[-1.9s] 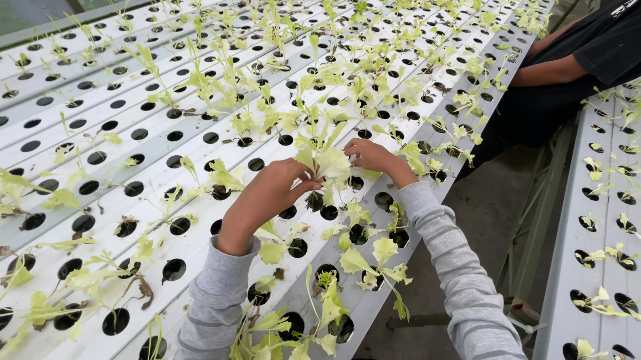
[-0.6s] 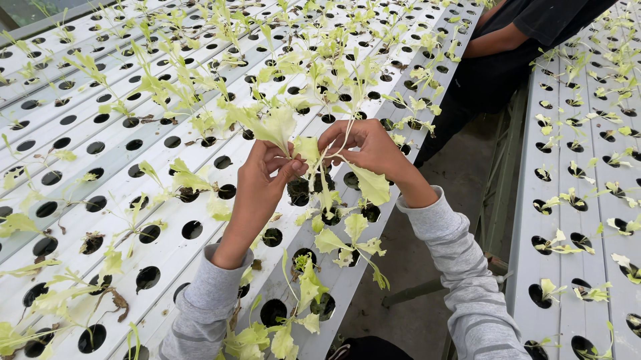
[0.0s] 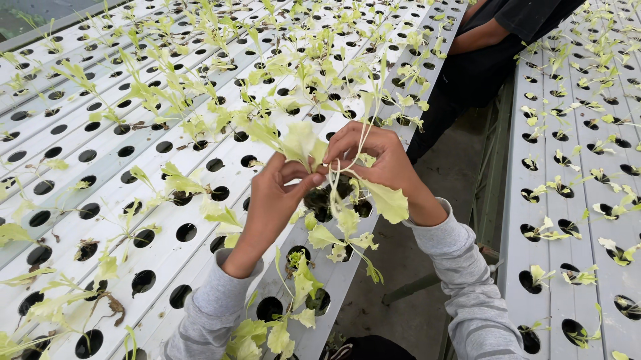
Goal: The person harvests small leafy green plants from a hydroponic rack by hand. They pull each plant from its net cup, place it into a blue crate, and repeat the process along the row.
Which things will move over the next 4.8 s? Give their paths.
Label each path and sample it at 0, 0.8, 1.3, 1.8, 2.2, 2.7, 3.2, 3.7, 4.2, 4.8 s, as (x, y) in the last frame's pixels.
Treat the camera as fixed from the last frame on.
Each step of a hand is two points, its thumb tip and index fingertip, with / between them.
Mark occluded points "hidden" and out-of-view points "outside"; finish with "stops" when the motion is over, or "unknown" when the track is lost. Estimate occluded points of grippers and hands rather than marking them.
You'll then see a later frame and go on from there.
long-stemmed lettuce seedling bunch: (330, 170) (318, 189) (324, 207) (284, 243) (201, 302) outside hidden outside hidden hidden
left hand: (318, 178)/(306, 157) (308, 200)/(297, 175) (311, 216)/(304, 200) (281, 253)/(268, 253) (193, 322)/(179, 315) outside unknown
right hand: (329, 166)/(327, 160) (324, 199)/(322, 179) (326, 218)/(332, 211) (275, 258)/(286, 257) (200, 321)/(204, 308) outside outside outside outside (133, 268)/(140, 249)

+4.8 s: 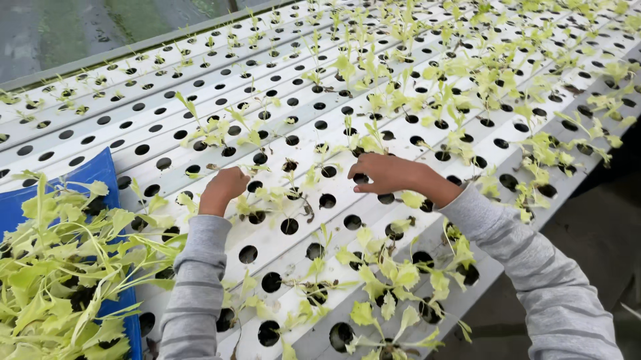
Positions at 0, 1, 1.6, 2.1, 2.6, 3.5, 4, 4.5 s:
small lettuce seedling: (204, 128) (183, 126) (217, 96) (293, 175) (340, 212) (393, 295) (408, 314) (440, 345)
left hand: (246, 179)/(241, 184) (200, 144)/(191, 130) (217, 120)/(225, 99) (293, 189)/(293, 173) (332, 226)/(333, 210) (377, 301)/(389, 290) (391, 313)/(406, 304) (422, 356)/(431, 349)
right hand: (354, 189)/(352, 179) (304, 160)/(295, 158) (281, 135)/(273, 119) (308, 193)/(307, 194) (379, 226)/(371, 209) (402, 300)/(397, 302) (410, 328)/(398, 329) outside/(488, 357)

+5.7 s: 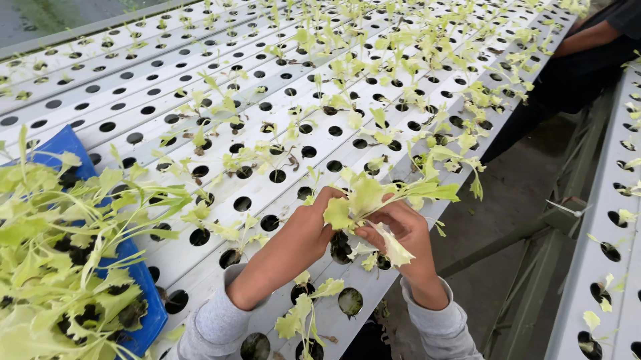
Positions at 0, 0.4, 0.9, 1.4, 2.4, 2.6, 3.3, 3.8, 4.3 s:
small lettuce seedling: (366, 208) (277, 207) (113, 188) (65, 251) hidden hidden hidden hidden hidden
left hand: (327, 226)/(338, 199) (235, 253)/(227, 220) outside outside (342, 270)/(329, 257) (352, 253)/(341, 242) (371, 150)/(359, 156) (331, 116)/(322, 112) (309, 95)/(295, 109)
right hand: (357, 230)/(364, 218) (269, 216)/(265, 218) (121, 216)/(128, 208) (77, 265)/(72, 263) (379, 244)/(354, 224) (398, 245)/(372, 224) (420, 152)/(396, 142) (359, 83)/(346, 81) (297, 75)/(290, 65)

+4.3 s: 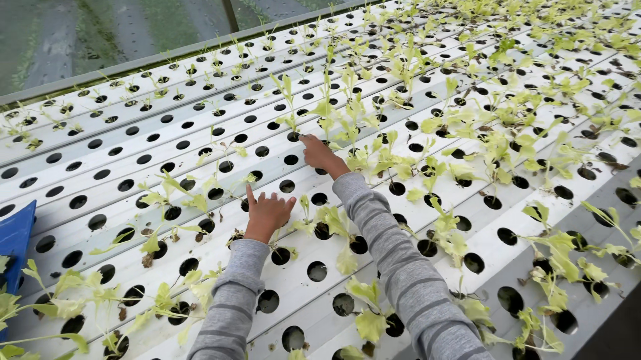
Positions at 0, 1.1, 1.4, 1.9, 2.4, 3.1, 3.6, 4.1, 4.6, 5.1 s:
tall leafy lettuce seedling bunch: (290, 114) (292, 110) (333, 174) (337, 352) outside outside outside outside outside outside
left hand: (294, 196)/(282, 203) (297, 196)/(286, 199) (297, 210)/(313, 194) outside/(354, 338) outside outside outside outside outside outside
right hand: (302, 150)/(298, 136) (300, 131)/(298, 120) (339, 215)/(343, 197) outside outside outside outside outside outside outside

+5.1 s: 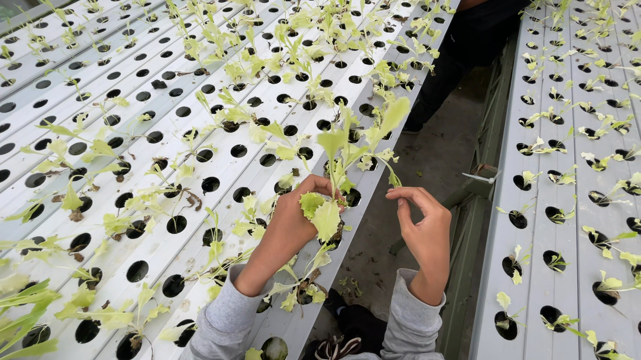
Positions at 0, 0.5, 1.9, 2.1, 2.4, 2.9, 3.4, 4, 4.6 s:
tall leafy lettuce seedling bunch: (335, 185) (344, 194) (345, 208) (337, 202) (319, 188) (307, 175) (257, 142) (221, 126) (208, 127)
left hand: (344, 217)/(335, 196) (346, 217)/(346, 199) (338, 234)/(346, 217) (327, 228)/(340, 214) (320, 213)/(323, 211) (312, 201)/(312, 196) (276, 169)/(261, 167) (243, 147)/(226, 148) (223, 129)/(217, 142)
right hand: (405, 200)/(388, 198) (375, 202)/(375, 199) (344, 213)/(346, 204) (341, 210)/(342, 203) (337, 205)/(336, 199) (340, 199)/(340, 194) (340, 189)/(338, 183) (301, 106)/(286, 105) (263, 121)/(259, 117)

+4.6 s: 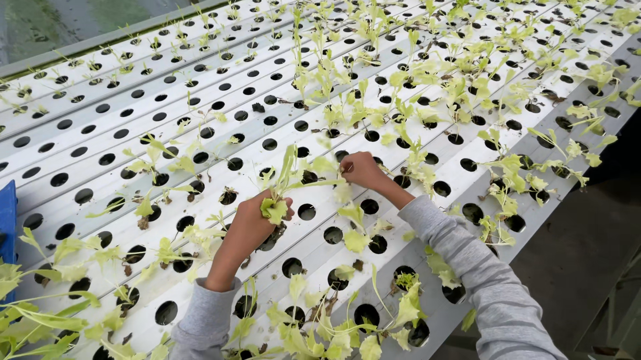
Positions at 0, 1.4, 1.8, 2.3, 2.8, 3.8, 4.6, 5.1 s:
tall leafy lettuce seedling bunch: (277, 198) (242, 319) (192, 345) outside (222, 356) outside outside outside
left hand: (292, 205)/(281, 217) (259, 336)/(251, 291) outside/(224, 322) outside outside outside outside outside
right hand: (343, 177)/(341, 171) (273, 346)/(267, 332) outside outside outside outside outside outside

